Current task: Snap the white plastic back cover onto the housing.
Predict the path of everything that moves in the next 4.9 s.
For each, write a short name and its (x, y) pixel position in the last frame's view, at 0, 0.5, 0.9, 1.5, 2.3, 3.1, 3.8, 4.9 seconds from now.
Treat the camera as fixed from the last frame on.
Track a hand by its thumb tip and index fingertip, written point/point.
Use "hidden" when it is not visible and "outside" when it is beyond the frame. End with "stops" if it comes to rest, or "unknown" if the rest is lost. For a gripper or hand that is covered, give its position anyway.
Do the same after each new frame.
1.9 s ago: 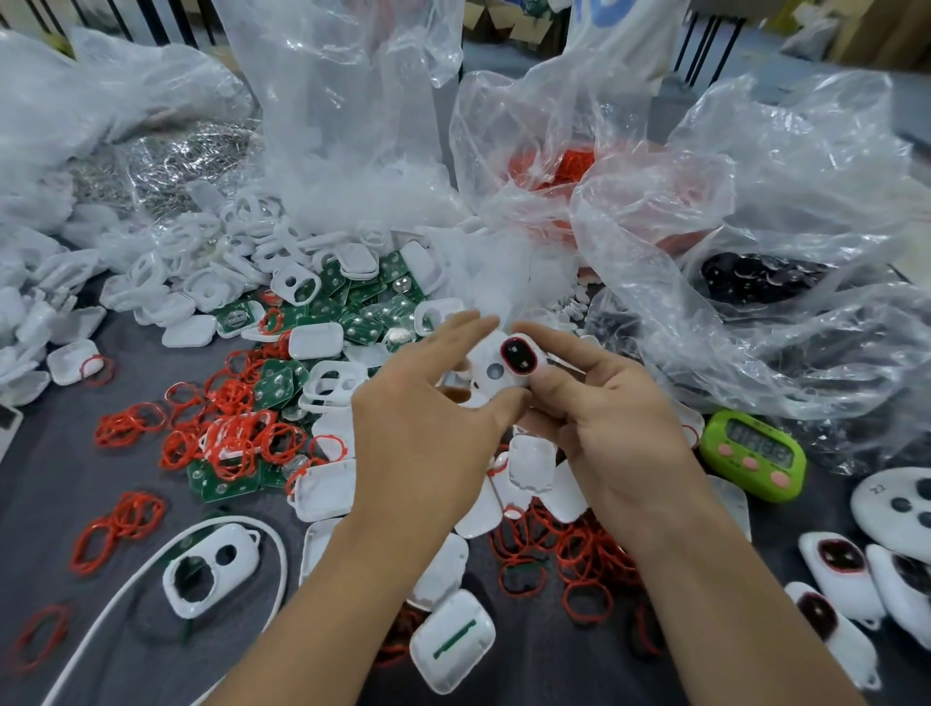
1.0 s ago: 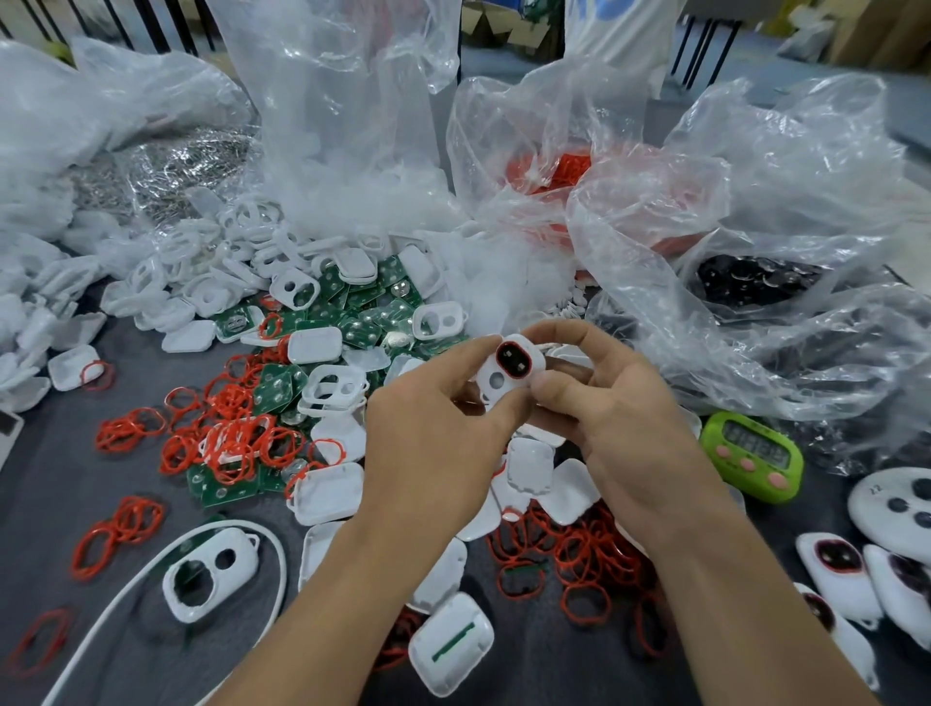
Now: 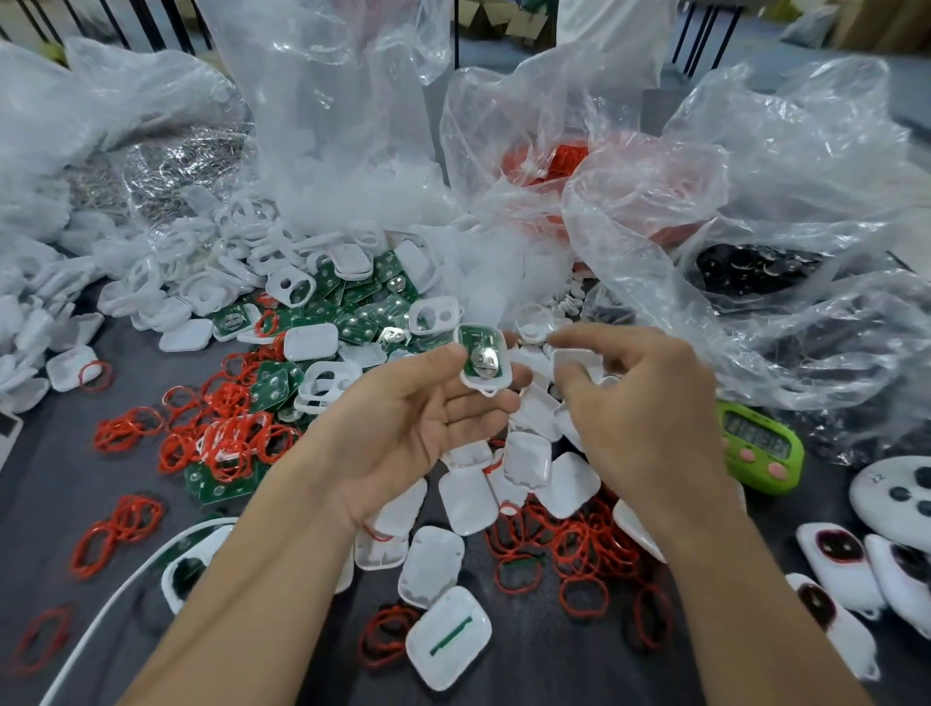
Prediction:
white plastic front housing: (483, 360) (493, 369) (495, 370) (493, 367) (503, 373) (504, 372) (507, 367) (481, 345)
green circuit board with coin battery: (482, 354) (498, 369) (499, 366) (531, 357) hidden hidden hidden (565, 434)
translucent plastic film insert: hidden hidden hidden (493, 363) (504, 362) (505, 364) (511, 363) (516, 366)
black oval lens: hidden hidden hidden (490, 354) (503, 358) (504, 360) (511, 358) (543, 371)
left hand: (466, 353)/(513, 350) (488, 373)/(519, 360) (493, 368)/(522, 367) (479, 363)/(519, 369) (495, 379)/(526, 352) (500, 379)/(532, 353) (510, 384)/(534, 344) (491, 363)/(491, 326)
right hand: (560, 359)/(543, 338) (496, 390)/(495, 346) (509, 371)/(513, 344) (557, 346)/(544, 333) (506, 389)/(506, 366) (514, 388)/(515, 398) (510, 380)/(506, 392) (532, 384)/(527, 350)

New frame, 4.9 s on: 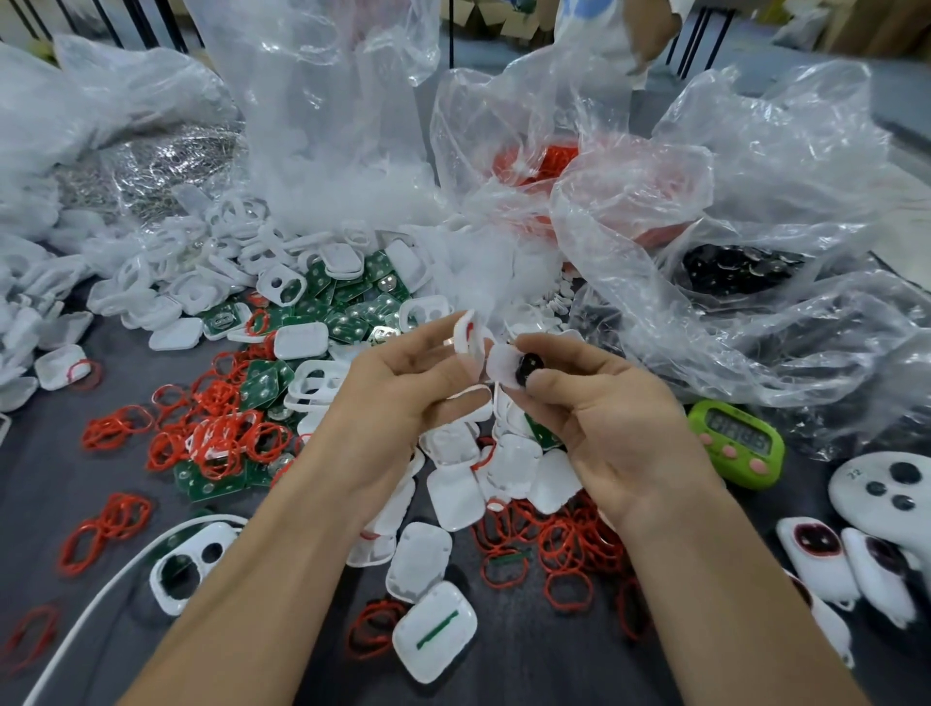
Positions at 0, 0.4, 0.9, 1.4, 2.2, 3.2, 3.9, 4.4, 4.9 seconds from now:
white plastic front housing: (468, 344) (451, 347) (490, 376) (495, 379) (497, 384) (493, 384) (491, 369) (422, 356) (427, 366)
black oval lens: (529, 370) (546, 387) (520, 355) (496, 368) (504, 378) (496, 369) (453, 350) (426, 337) (434, 353)
left hand: (478, 362)/(479, 325) (435, 333)/(477, 329) (478, 376)/(508, 350) (485, 390)/(513, 360) (488, 386)/(515, 373) (485, 366)/(504, 354) (482, 360)/(508, 354) (414, 343)/(437, 348) (430, 351)/(445, 347)
right hand: (520, 383)/(514, 348) (536, 393)/(535, 385) (531, 352)/(532, 343) (509, 362)/(507, 351) (503, 392)/(488, 358) (513, 353)/(506, 356) (492, 367)/(498, 376) (567, 375)/(549, 376) (543, 400)/(532, 370)

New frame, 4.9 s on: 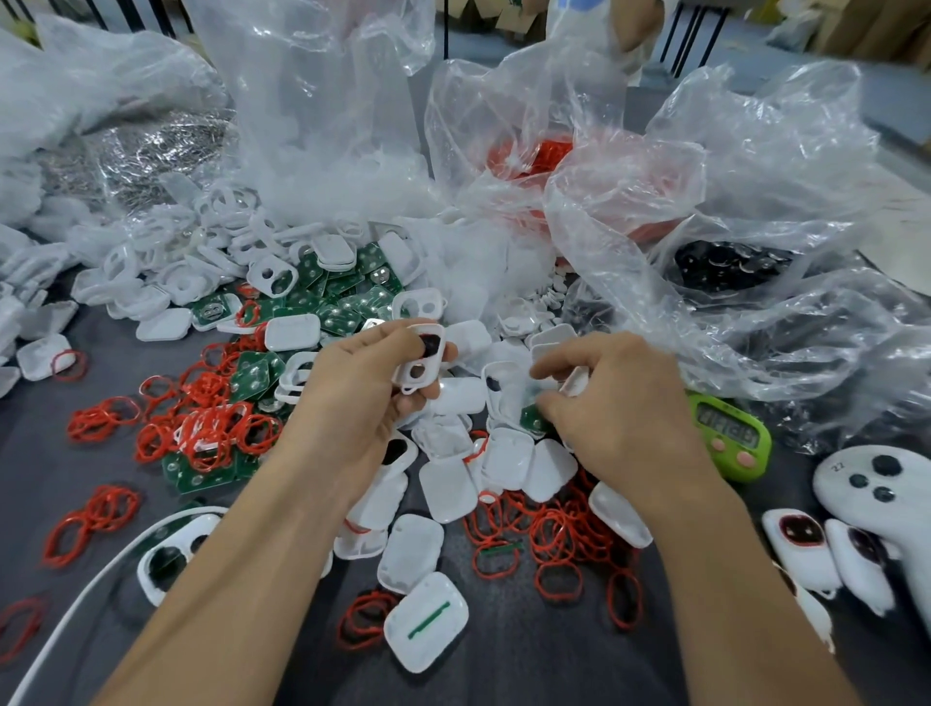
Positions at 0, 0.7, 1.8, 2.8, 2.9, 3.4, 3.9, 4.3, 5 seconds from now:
white plastic front housing: (420, 358) (426, 363) (429, 356) (412, 349) (413, 349) (460, 369) (476, 375) (477, 360) (468, 353)
green circuit board with coin battery: (535, 419) (535, 419) (546, 450) hidden hidden (543, 439) stops
black oval lens: (428, 345) (434, 350) (434, 343) (412, 335) (412, 336) (463, 354) (481, 360) (477, 348) (467, 340)
small white round button: hidden hidden hidden hidden hidden (488, 358) (471, 391) hidden hidden
left hand: (423, 343)/(438, 339) (432, 343)/(445, 340) (431, 341)/(439, 334) (406, 332)/(427, 319) (404, 333)/(426, 321) (450, 354)/(475, 335) (469, 363)/(497, 342) (477, 388)/(498, 331) (472, 377)/(482, 319)
right hand: (536, 393)/(526, 364) (585, 342)/(601, 296) (534, 460)/(535, 432) (445, 407)/(446, 420) (448, 385)/(446, 402) (494, 353)/(490, 356) (471, 375)/(477, 382) (473, 347)/(520, 375) (496, 354)/(502, 344)

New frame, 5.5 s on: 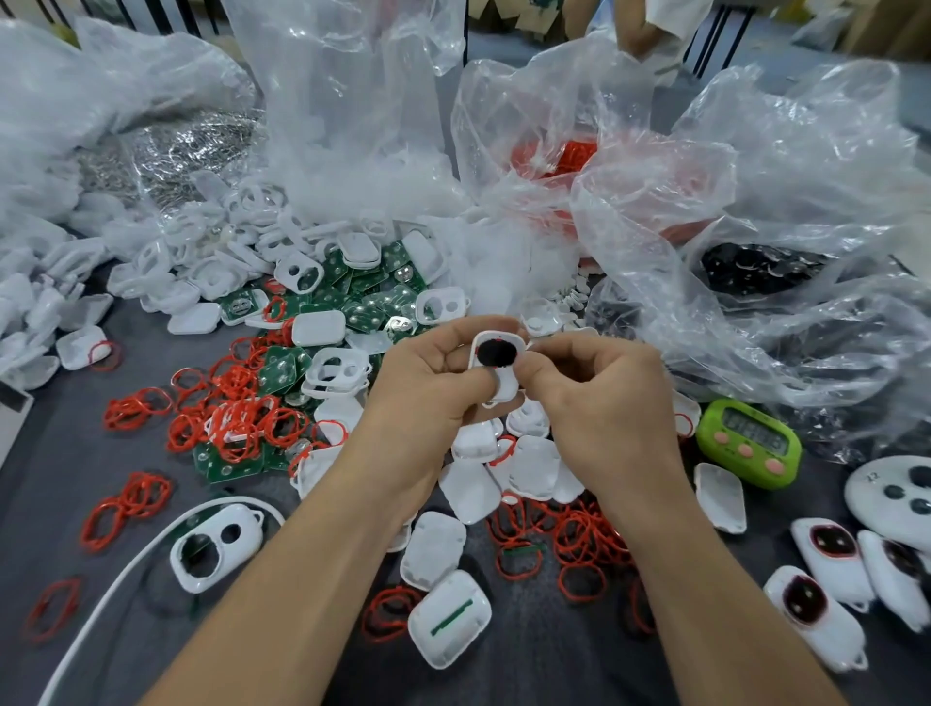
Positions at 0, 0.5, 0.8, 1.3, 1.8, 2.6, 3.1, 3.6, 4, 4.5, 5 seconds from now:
white plastic front housing: (496, 365) (497, 368) (495, 370) (502, 367) (505, 381) (455, 339) (438, 330) (454, 339) (469, 351) (429, 314) (507, 364)
translucent plastic film insert: hidden hidden hidden hidden hidden hidden hidden hidden hidden (423, 453) (515, 357)
black oval lens: (496, 352) (499, 357) (497, 357) (504, 353) (504, 365) (454, 329) (437, 319) (451, 327) (466, 337) (426, 302) (496, 344)
small white round button: hidden hidden hidden hidden (505, 397) (456, 352) (438, 343) (455, 353) (470, 365) (432, 328) (468, 356)
left hand: (497, 387)/(521, 335) (501, 386)/(511, 318) (498, 380)/(511, 320) (500, 372)/(512, 332) (486, 346)/(541, 363) (438, 309)/(491, 328) (420, 300)/(475, 317) (432, 305)/(480, 323) (448, 316)/(489, 336) (400, 285)/(454, 296) (488, 331)/(528, 333)
right hand: (519, 350)/(520, 363) (520, 349)/(514, 365) (518, 352)/(513, 373) (526, 353)/(515, 369) (525, 355)/(518, 373) (585, 393)/(568, 384) (573, 349)/(547, 336) (620, 334)/(590, 307) (551, 353)/(559, 337) (405, 456)/(404, 444) (524, 341)/(534, 338)

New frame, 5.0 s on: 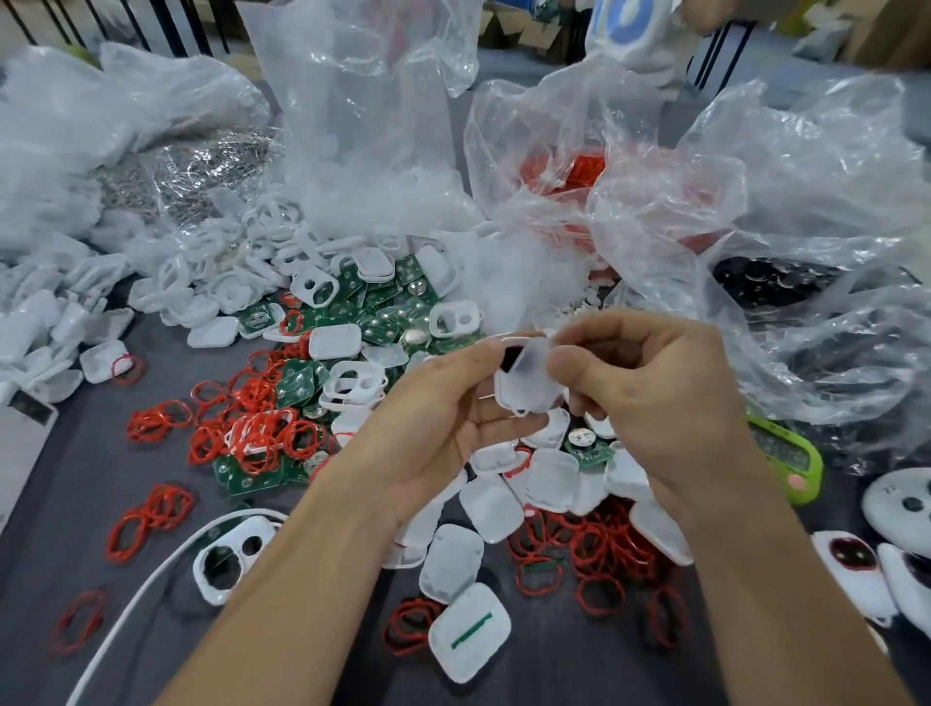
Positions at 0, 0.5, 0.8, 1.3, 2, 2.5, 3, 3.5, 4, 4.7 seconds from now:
translucent plastic film insert: (534, 371) (552, 354) (573, 359) (547, 356) (525, 378) (519, 376) (516, 377) (517, 376) (508, 380) (507, 383)
small white round button: (485, 369) (520, 397) (510, 381) (521, 384) hidden hidden hidden hidden hidden hidden
left hand: (506, 345)/(544, 347) (500, 348)/(540, 360) (487, 338)/(527, 344) (499, 350)/(532, 343) (498, 355)/(535, 351) (496, 360)/(532, 352) (495, 360)/(529, 352) (510, 381)/(538, 357) (509, 386)/(527, 355) (503, 370)/(529, 357)
right hand: (542, 355)/(552, 353) (573, 345)/(576, 337) (575, 364)/(573, 331) (547, 355)/(555, 346) (537, 354)/(541, 365) (537, 351)/(541, 360) (534, 355)/(537, 359) (538, 348)/(533, 358) (619, 330)/(614, 347) (592, 432)/(596, 425)

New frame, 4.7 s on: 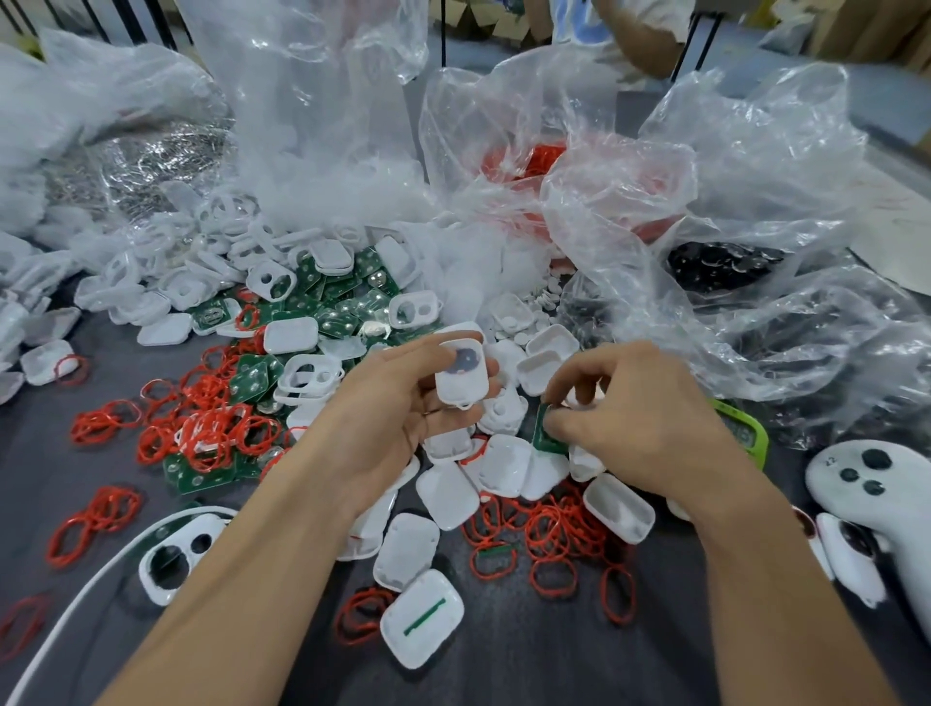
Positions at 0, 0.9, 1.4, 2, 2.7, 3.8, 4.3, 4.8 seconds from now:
white plastic front housing: (461, 373) (478, 378) (484, 392) (481, 398) stops
green circuit board with coin battery: (550, 429) (523, 357) (528, 349) (479, 393) (479, 402) (473, 394) stops
translucent plastic film insert: (461, 371) (478, 376) (484, 391) hidden hidden hidden hidden hidden
black oval lens: (461, 360) (477, 365) (484, 378) hidden hidden hidden hidden hidden
left hand: (456, 358)/(482, 345) (465, 335)/(496, 345) (447, 330)/(506, 357) (447, 331)/(511, 361) (458, 343)/(512, 367) (473, 421)/(506, 375) stops
right hand: (545, 417)/(548, 409) (527, 363)/(520, 320) (540, 335)/(546, 331) (485, 371)/(491, 367) (484, 376)/(487, 377) (515, 346)/(510, 341) (472, 361)/(472, 362) (462, 364)/(474, 367)

